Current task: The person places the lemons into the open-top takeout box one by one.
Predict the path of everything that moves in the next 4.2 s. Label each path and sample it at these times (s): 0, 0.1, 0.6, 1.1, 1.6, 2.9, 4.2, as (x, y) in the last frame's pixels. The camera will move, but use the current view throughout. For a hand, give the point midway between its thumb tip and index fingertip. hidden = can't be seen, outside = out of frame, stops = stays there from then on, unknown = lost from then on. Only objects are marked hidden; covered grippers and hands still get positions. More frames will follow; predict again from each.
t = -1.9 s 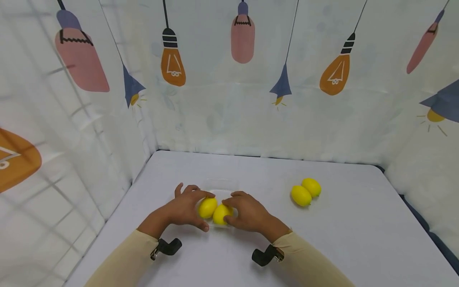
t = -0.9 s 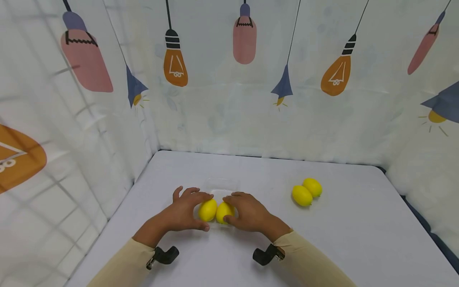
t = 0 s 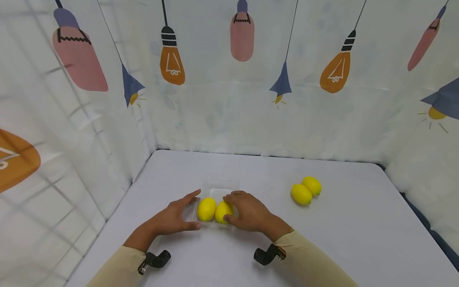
yellow lemon: (301, 194) (301, 194) (301, 194) (301, 194) (299, 194) (299, 196) (266, 191)
right hand: (217, 210) (217, 209) (237, 206) (266, 200) (288, 194) (293, 198) (257, 191)

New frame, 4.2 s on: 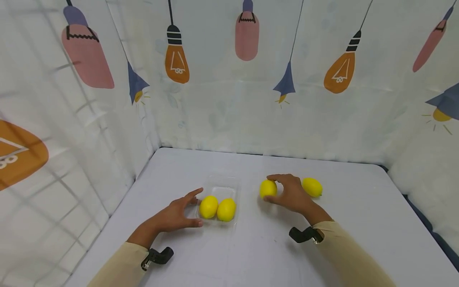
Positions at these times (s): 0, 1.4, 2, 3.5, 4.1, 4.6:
yellow lemon: (268, 190) (232, 184) (223, 188) stops
right hand: (259, 190) (221, 184) (213, 188) (249, 185) (277, 183) (292, 183)

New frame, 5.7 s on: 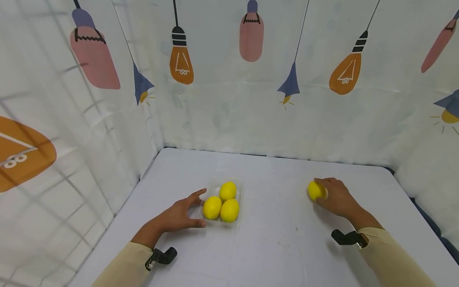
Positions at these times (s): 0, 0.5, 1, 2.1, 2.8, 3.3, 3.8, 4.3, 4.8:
yellow lemon: (316, 191) (316, 192) (305, 191) (268, 184) (251, 184) (241, 184) (236, 186) stops
right hand: (312, 191) (311, 194) (297, 192) (259, 185) (242, 185) (231, 186) (224, 187) stops

